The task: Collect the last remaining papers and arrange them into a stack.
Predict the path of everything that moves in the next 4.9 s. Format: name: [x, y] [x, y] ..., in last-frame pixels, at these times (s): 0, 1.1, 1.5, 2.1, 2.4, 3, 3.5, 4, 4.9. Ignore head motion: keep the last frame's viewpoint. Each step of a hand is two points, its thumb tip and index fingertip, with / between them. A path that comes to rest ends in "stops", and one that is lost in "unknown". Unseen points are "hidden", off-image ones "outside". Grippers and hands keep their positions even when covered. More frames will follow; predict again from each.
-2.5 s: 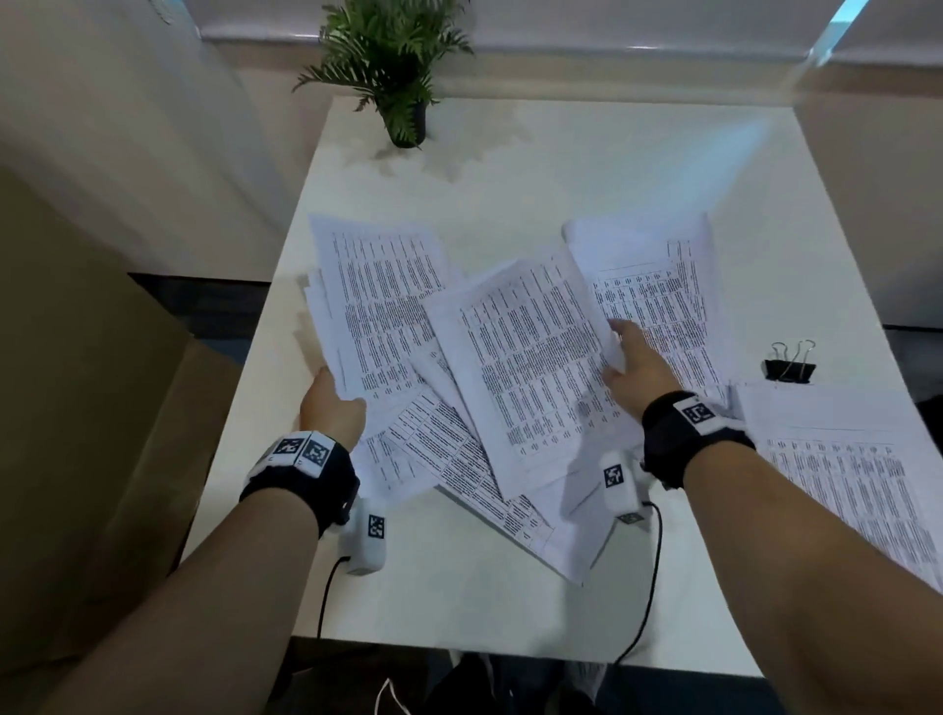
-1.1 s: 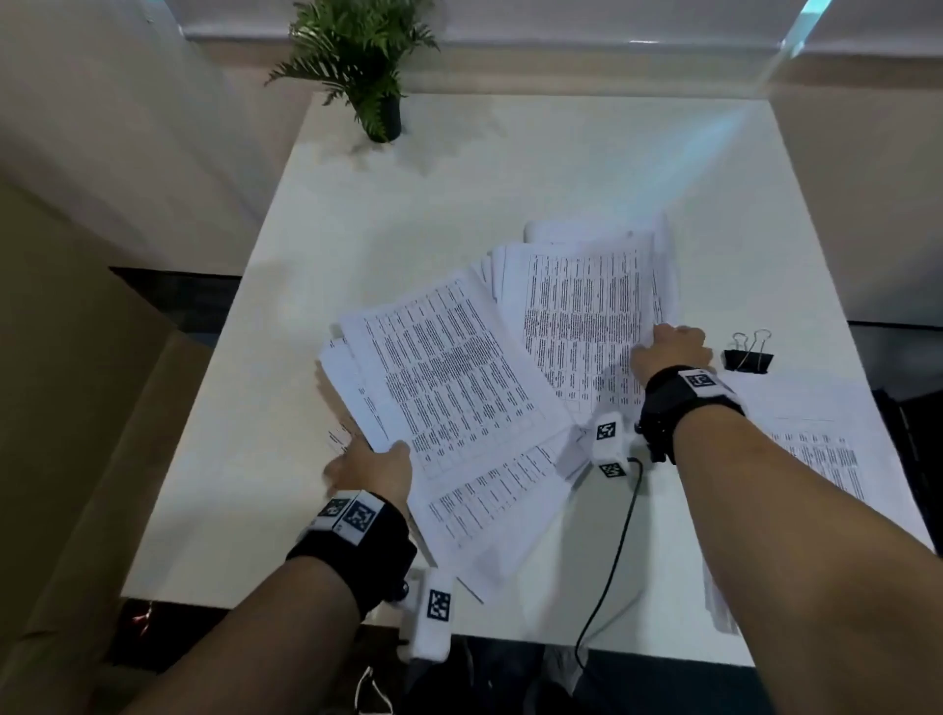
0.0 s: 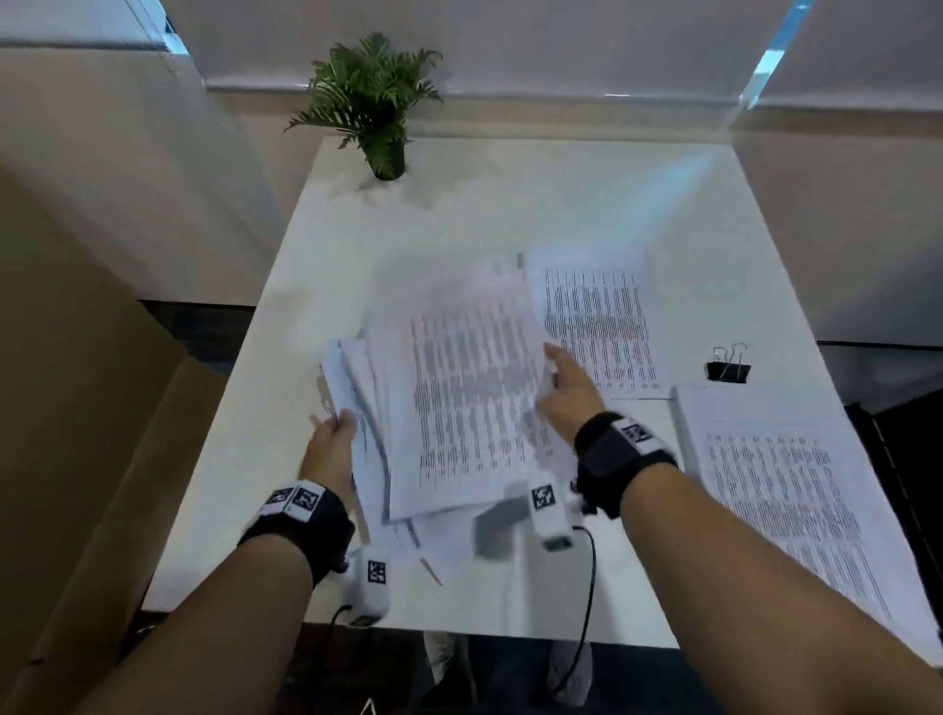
sheaf of printed papers: [457, 398] [514, 333] [507, 333] [497, 326] [499, 319] [783, 481] [786, 510] hidden hidden
sheaf of printed papers: [594, 321] [594, 321] [594, 321] [594, 321] [594, 321] [594, 321] [594, 321] [584, 389] [436, 366]
left hand: [364, 410]/[352, 416] [426, 322]/[382, 257] [415, 319]/[390, 258] [427, 328]/[408, 290] [424, 338]/[420, 317] [714, 480]/[721, 456] [723, 500]/[720, 475] [495, 397]/[458, 372] [369, 379]/[366, 377]
right hand: [548, 399]/[537, 342] [606, 322]/[627, 248] [595, 307]/[606, 240] [577, 308]/[587, 271] [587, 347]/[584, 344] [899, 526]/[862, 500] [896, 532]/[873, 515] [648, 410]/[655, 391] [633, 312]/[624, 298]

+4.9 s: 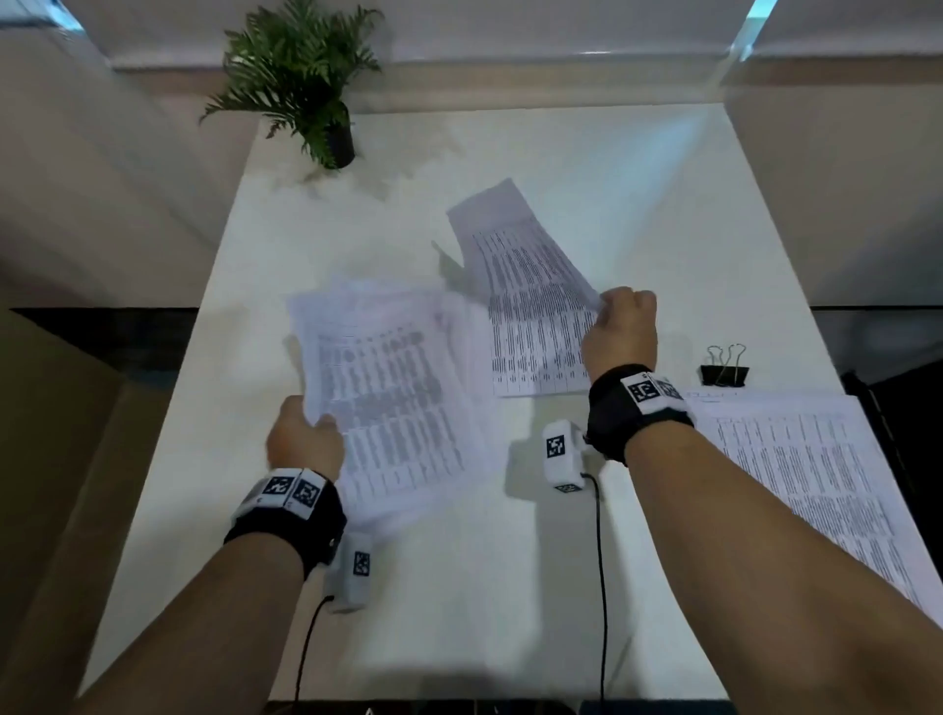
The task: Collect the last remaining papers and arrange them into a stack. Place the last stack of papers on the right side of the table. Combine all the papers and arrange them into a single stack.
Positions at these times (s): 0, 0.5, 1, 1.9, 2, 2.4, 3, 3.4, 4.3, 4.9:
sheaf of printed papers: [390, 401] [448, 405] [472, 354] [501, 407] [498, 412] [496, 409] [512, 370] [847, 515] hidden hidden
stack of printed papers: [818, 486] [818, 486] [818, 486] [818, 486] [818, 486] [818, 486] [818, 486] [818, 486] [728, 524] [507, 265]
left hand: [320, 414]/[317, 410] [353, 419]/[354, 427] [389, 385]/[376, 347] [387, 349]/[371, 315] [385, 355]/[370, 316] [385, 354]/[372, 318] [414, 361]/[409, 320] [655, 455]/[642, 435] [647, 504]/[631, 482] [426, 307]/[388, 251]
right hand: [616, 319]/[605, 303] [549, 395]/[543, 380] [551, 358]/[573, 312] [580, 330]/[592, 271] [577, 308]/[601, 226] [594, 285]/[608, 216] [590, 336]/[586, 328] [834, 455]/[826, 410] [823, 527]/[817, 507] [618, 291]/[633, 249]

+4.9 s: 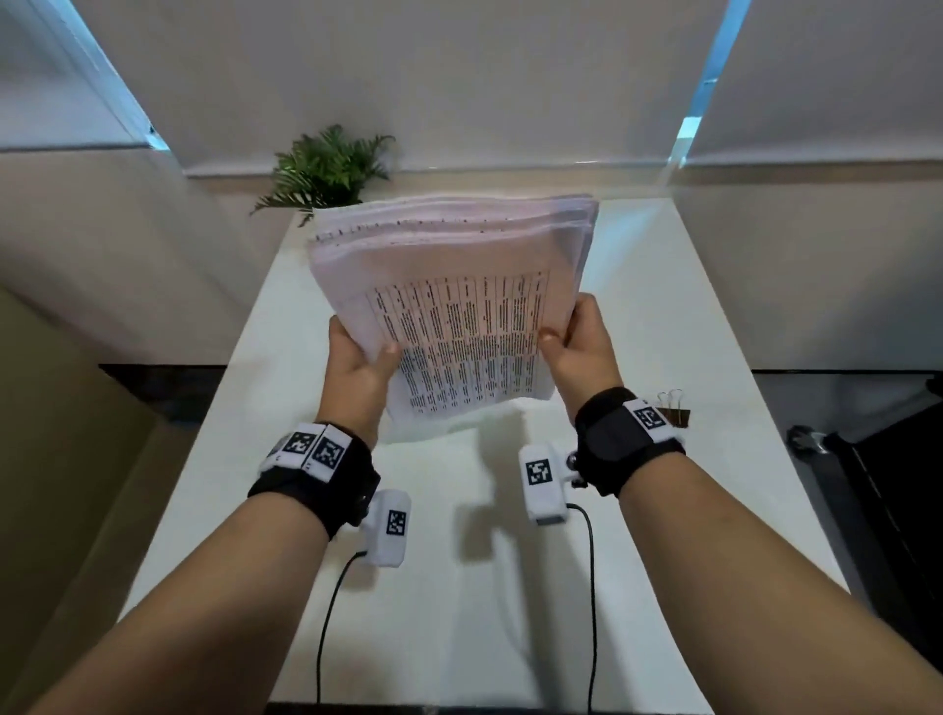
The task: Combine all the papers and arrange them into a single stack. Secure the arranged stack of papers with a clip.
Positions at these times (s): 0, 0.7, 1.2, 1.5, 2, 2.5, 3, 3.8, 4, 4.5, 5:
stack of printed papers: [460, 317] [375, 312] [410, 260] [378, 259] [410, 286] [393, 289] [381, 296] [448, 366] [484, 425] [513, 449] [516, 449]
black binder clip: [673, 416] [673, 416] [673, 416] [673, 416] [673, 416] [673, 416] [673, 416] [673, 416] [673, 416] [633, 399] [593, 382]
left hand: [400, 347]/[374, 306] [363, 319]/[364, 296] [393, 341]/[338, 372] [366, 331]/[338, 304] [381, 331]/[360, 300] [373, 316]/[334, 274] [387, 306]/[352, 295] [415, 372]/[394, 347] [447, 427]/[432, 379] [456, 446]/[457, 419] [456, 447]/[456, 419]
right hand: [544, 337]/[550, 306] [491, 297]/[508, 228] [514, 283]/[515, 278] [502, 335]/[529, 301] [496, 317]/[507, 286] [504, 280]/[499, 267] [486, 286]/[478, 250] [548, 359]/[545, 343] [570, 422]/[566, 410] [657, 403]/[648, 380] [612, 372]/[608, 374]

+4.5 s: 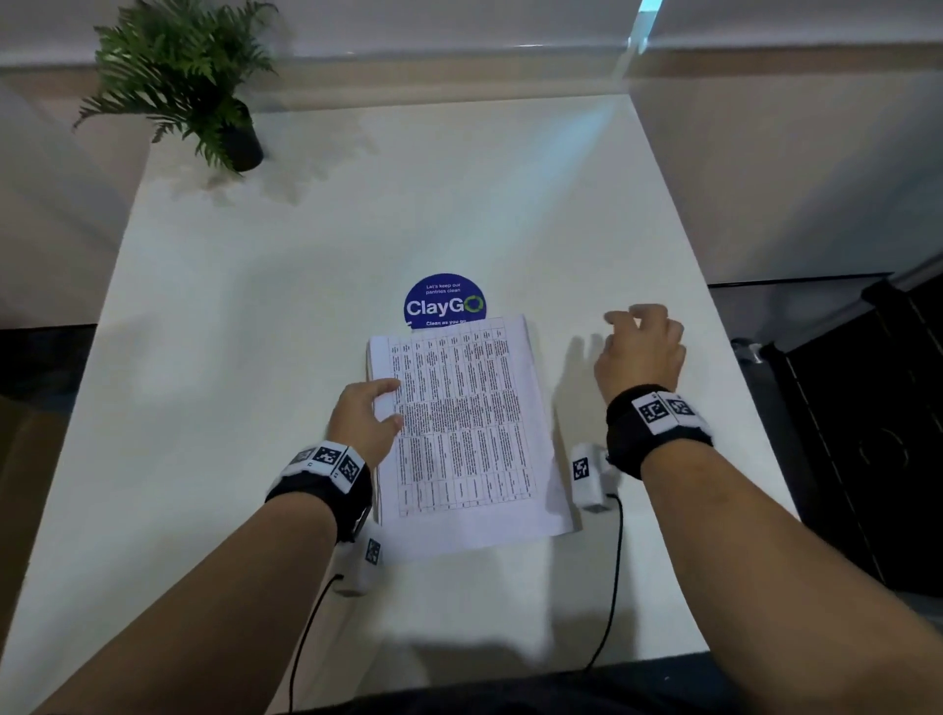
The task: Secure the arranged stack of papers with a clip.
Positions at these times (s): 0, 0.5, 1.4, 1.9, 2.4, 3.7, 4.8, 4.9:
stack of printed papers: [464, 431] [464, 433] [458, 438] [447, 437] [449, 443] [458, 431] stops
black binder clip: [583, 337] [553, 323] [396, 339] [376, 300] [376, 307] [372, 314] [381, 314] [387, 315]
left hand: [400, 414]/[398, 382] [400, 415]/[397, 382] [383, 386]/[389, 349] [380, 385]/[387, 344] [380, 392]/[387, 351] [388, 386]/[384, 357] stops
right hand: [622, 347]/[611, 321] [572, 315]/[567, 317] [422, 334]/[433, 325] [410, 289]/[401, 282] [399, 299]/[397, 286] [407, 315]/[410, 319] [412, 352]/[401, 299] [413, 343]/[398, 290]

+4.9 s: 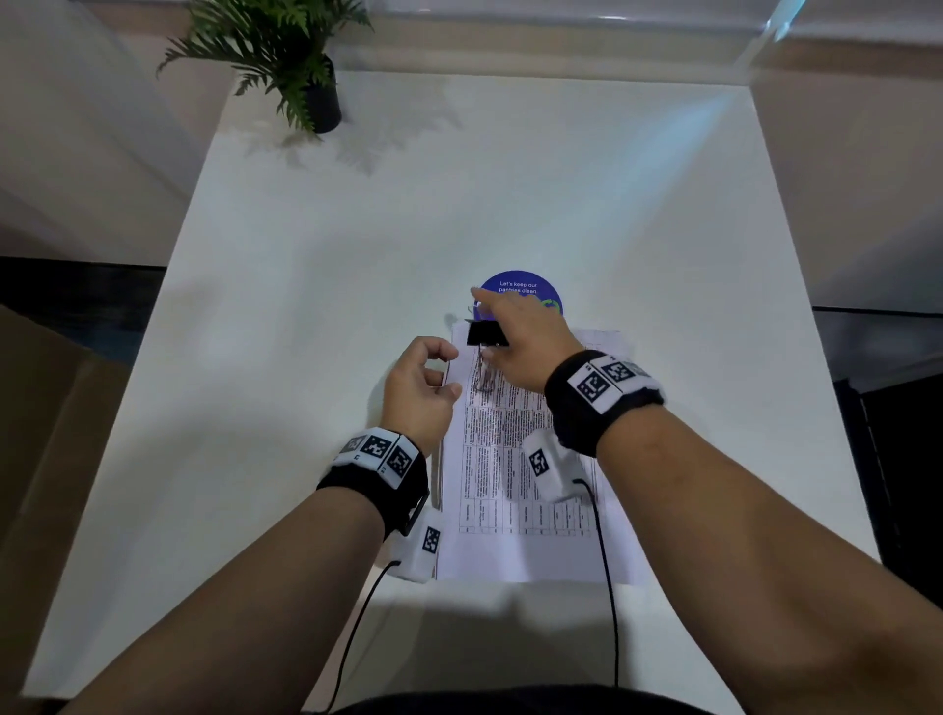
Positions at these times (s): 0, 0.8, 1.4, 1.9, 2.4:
stack of printed papers: [523, 454] [505, 433] [515, 341] [520, 289] [525, 287]
black binder clip: [486, 333] [451, 316] [464, 246] [476, 201] [480, 203]
left hand: [455, 387]/[458, 359] [421, 373]/[408, 342] [464, 410]/[458, 388] [471, 351]/[456, 346] [467, 347]/[439, 315]
right hand: [487, 349]/[477, 288] [569, 404]/[575, 402] [588, 366]/[612, 314] [584, 334]/[585, 299] [602, 342]/[581, 301]

